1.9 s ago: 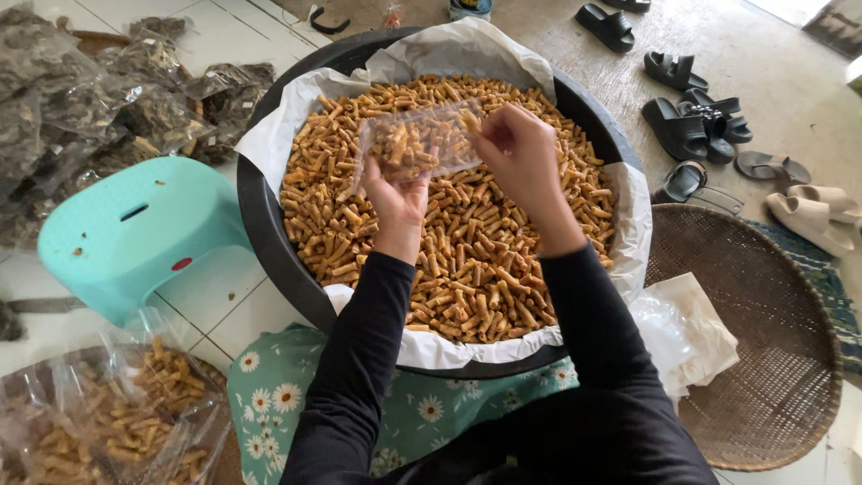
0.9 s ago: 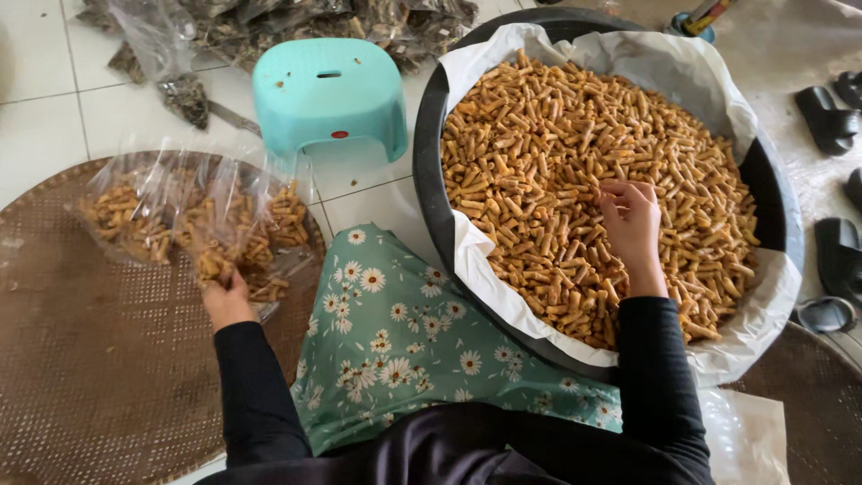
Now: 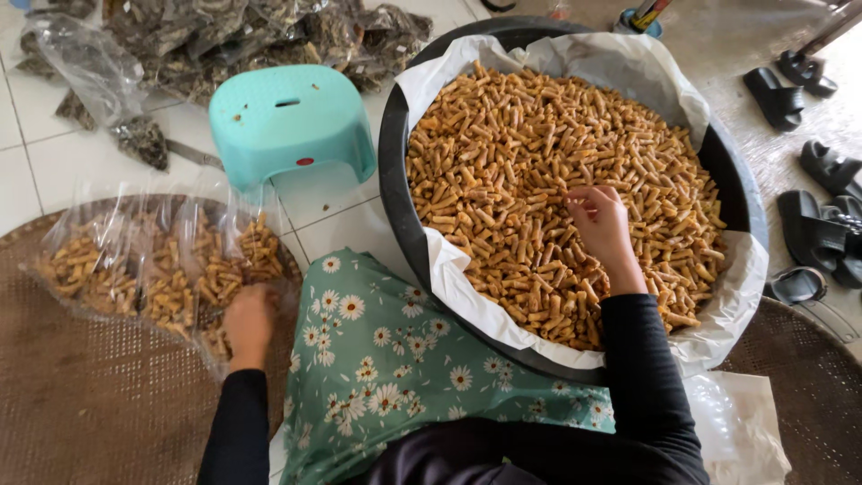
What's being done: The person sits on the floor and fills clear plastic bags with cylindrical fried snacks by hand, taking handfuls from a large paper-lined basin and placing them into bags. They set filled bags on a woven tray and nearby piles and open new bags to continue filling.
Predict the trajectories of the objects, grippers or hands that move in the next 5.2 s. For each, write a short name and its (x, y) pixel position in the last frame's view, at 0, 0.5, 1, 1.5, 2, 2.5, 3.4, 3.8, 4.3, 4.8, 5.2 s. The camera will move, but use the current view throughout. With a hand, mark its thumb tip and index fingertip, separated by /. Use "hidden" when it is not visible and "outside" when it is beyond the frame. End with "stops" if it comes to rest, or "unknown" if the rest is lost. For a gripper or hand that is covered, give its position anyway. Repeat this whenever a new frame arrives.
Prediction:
clear plastic snack bag: hidden hidden hidden hidden hidden hidden (628, 139) (594, 111) (545, 115) (646, 138) (576, 180)
left hand: (266, 292)/(267, 286) (239, 249)/(229, 255) (398, 285)/(397, 278) outside outside outside (551, 161)/(537, 151) (569, 146)/(574, 137) (568, 155)/(560, 126) (599, 210)/(634, 180) (580, 151)/(555, 116)
right hand: (572, 203)/(570, 194) (573, 207)/(573, 197) (635, 246)/(635, 238) (607, 254)/(607, 244) (594, 250)/(598, 243) (598, 249)/(601, 245) (639, 209)/(643, 199) (591, 191)/(601, 164) (583, 204)/(589, 167) (629, 185)/(660, 152) (569, 191)/(591, 155)

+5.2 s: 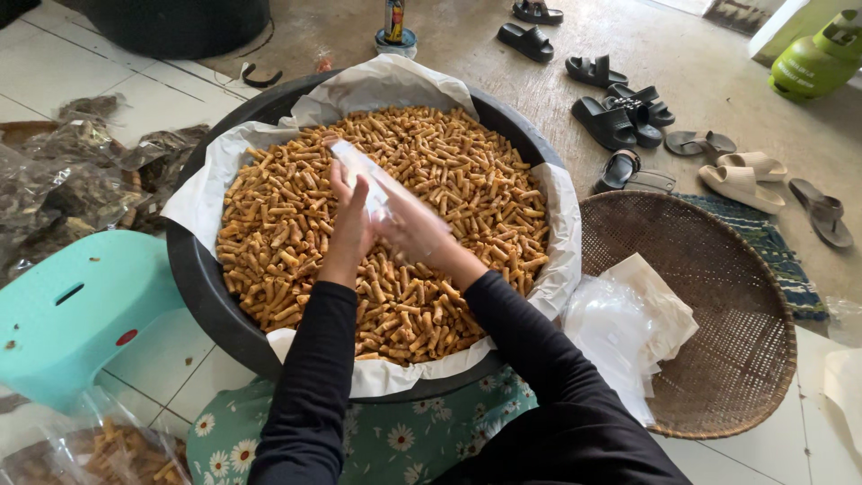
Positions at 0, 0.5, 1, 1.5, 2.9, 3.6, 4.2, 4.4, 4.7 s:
clear plastic snack bag: (384, 199) (323, 200) (358, 195) (366, 199) (375, 180) (365, 182) (367, 172) stops
handful of fried snack sticks: hidden hidden hidden hidden (486, 194) (380, 112) hidden hidden hidden
left hand: (366, 177)/(338, 156) (268, 182)/(283, 174) (296, 189)/(321, 183) (307, 183)/(325, 183) (313, 193)/(346, 190) (322, 199)/(355, 182) (307, 196)/(346, 170) (307, 199)/(345, 176) (311, 198)/(345, 179)
right hand: (381, 213)/(379, 174) (466, 186)/(461, 173) (500, 183)/(511, 173) (495, 182)/(511, 173) (478, 211)/(476, 200) (362, 133)/(368, 130) (434, 210)/(451, 180) (432, 252)/(438, 209) (448, 259)/(431, 229)

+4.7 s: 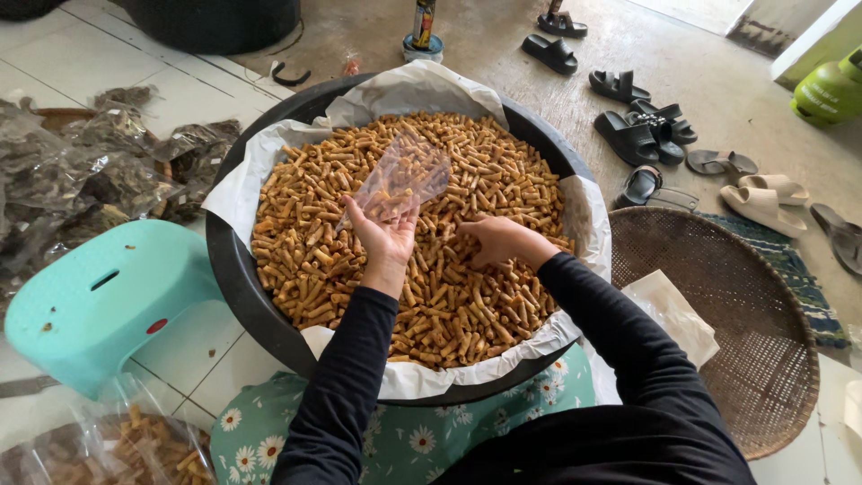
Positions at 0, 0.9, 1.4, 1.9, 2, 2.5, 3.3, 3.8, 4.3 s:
clear plastic snack bag: (403, 179) (399, 188) (302, 220) outside outside outside hidden hidden hidden
left hand: (343, 199)/(375, 181) (330, 216)/(361, 192) (246, 224)/(282, 195) outside outside (126, 476)/(115, 470) (621, 436)/(619, 432) (616, 440)/(613, 438) (553, 483)/(551, 481)
right hand: (473, 266)/(457, 235) (427, 140)/(413, 135) (475, 166)/(473, 163) (511, 225)/(504, 217) (523, 220)/(514, 213) (552, 224)/(546, 217) (490, 237)/(486, 224) (490, 244)/(490, 234) (493, 238)/(491, 230)

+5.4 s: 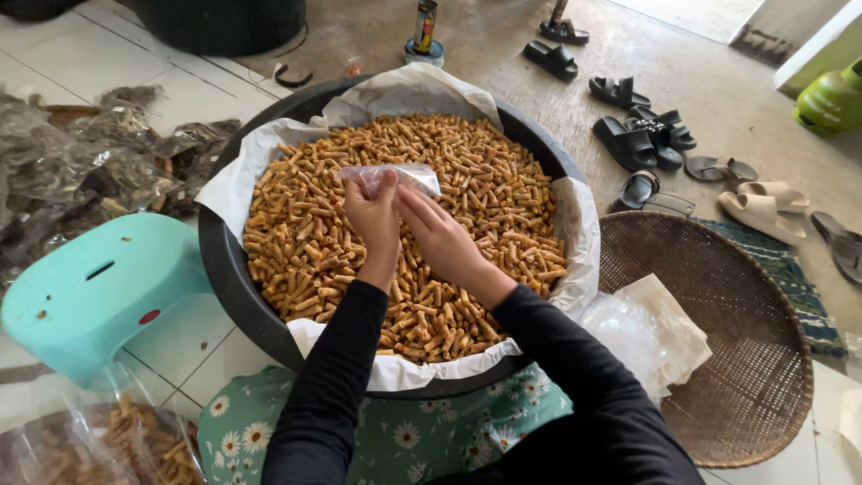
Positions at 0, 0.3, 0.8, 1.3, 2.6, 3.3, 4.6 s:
clear plastic snack bag: (391, 179) (377, 177) (442, 152) (369, 212) (404, 194) (386, 197) (374, 175)
handful of fried snack sticks: hidden hidden hidden hidden (474, 268) (419, 119) hidden
left hand: (390, 172)/(382, 183) (397, 185)/(371, 176) (444, 240)/(429, 173) (339, 184)/(337, 152) (331, 198)/(382, 191) (323, 210)/(377, 195) (303, 205)/(349, 181)
right hand: (422, 232)/(403, 199) (419, 228)/(404, 185) (431, 193)/(442, 149) (385, 265)/(362, 229) (485, 287)/(459, 275) (403, 133)/(405, 117) (440, 350)/(427, 331)

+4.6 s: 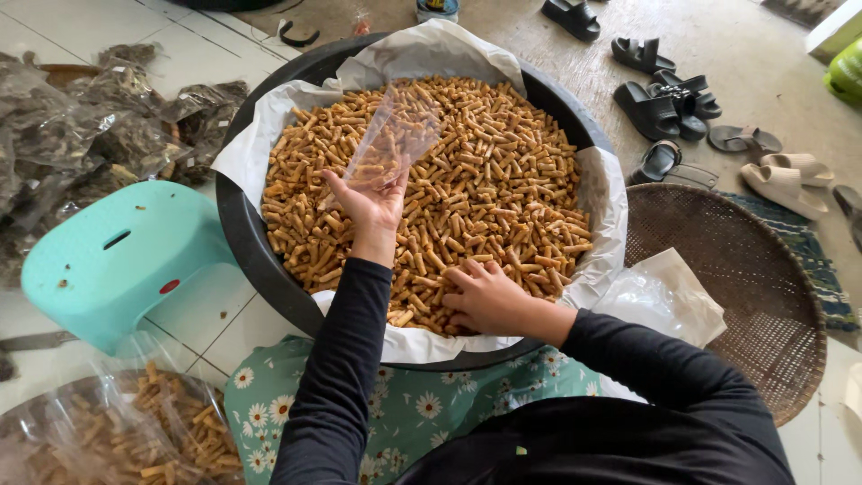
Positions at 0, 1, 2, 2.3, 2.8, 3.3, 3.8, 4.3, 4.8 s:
clear plastic snack bag: (391, 141) (410, 152) (255, 244) outside outside hidden hidden hidden hidden
clear plastic snack bag: hidden hidden hidden hidden hidden hidden hidden (528, 412) (293, 106)
left hand: (319, 173)/(364, 147) (339, 182)/(399, 161) (204, 264)/(214, 245) outside outside/(123, 474) (610, 397)/(617, 394) (615, 393)/(618, 390) (534, 436)/(534, 430) (338, 141)/(313, 137)
right hand: (460, 321)/(447, 303) (423, 84)/(437, 82) (508, 166)/(479, 180) (481, 211)/(476, 212) (497, 224)/(496, 218) (451, 211)/(453, 197) (442, 228)/(442, 216) (453, 214)/(451, 202) (436, 166)/(430, 145)

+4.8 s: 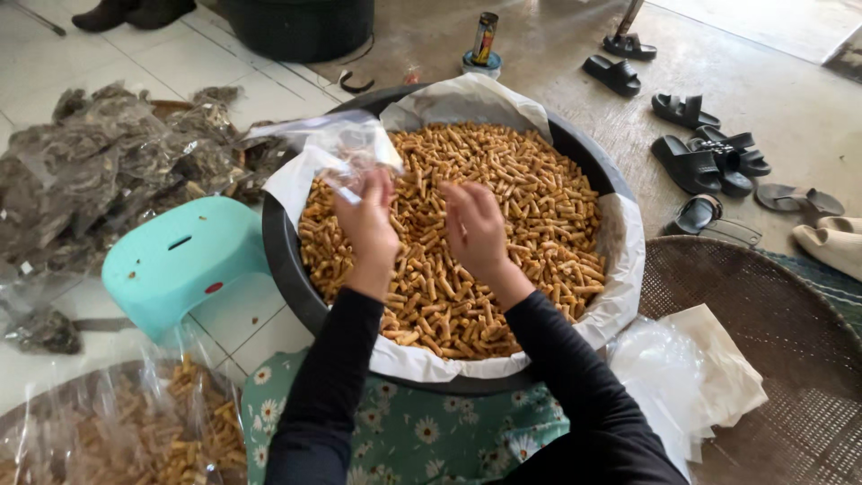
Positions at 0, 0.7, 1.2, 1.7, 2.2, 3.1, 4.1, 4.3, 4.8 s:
clear plastic snack bag: (337, 145) (441, 173) (426, 203) (421, 206) (439, 207) (428, 203) (420, 190) (430, 193) (439, 192)
handful of fried snack sticks: hidden hidden hidden hidden (556, 277) (495, 134) (420, 195) (424, 203) (422, 207)
left hand: (372, 177)/(352, 172) (464, 198)/(456, 182) (407, 183)/(417, 169) (360, 183)/(384, 178) (372, 189)/(416, 189) (363, 213)/(404, 202) (347, 207)/(405, 171) (351, 205)/(408, 176) (361, 207)/(412, 189)
right hand: (456, 204)/(451, 185) (468, 212)/(464, 181) (434, 242)/(432, 192) (565, 227)/(565, 224) (542, 283)/(553, 264) (480, 137)/(494, 123) (491, 192)/(503, 176) (477, 279)/(486, 239) (485, 289)/(489, 267)

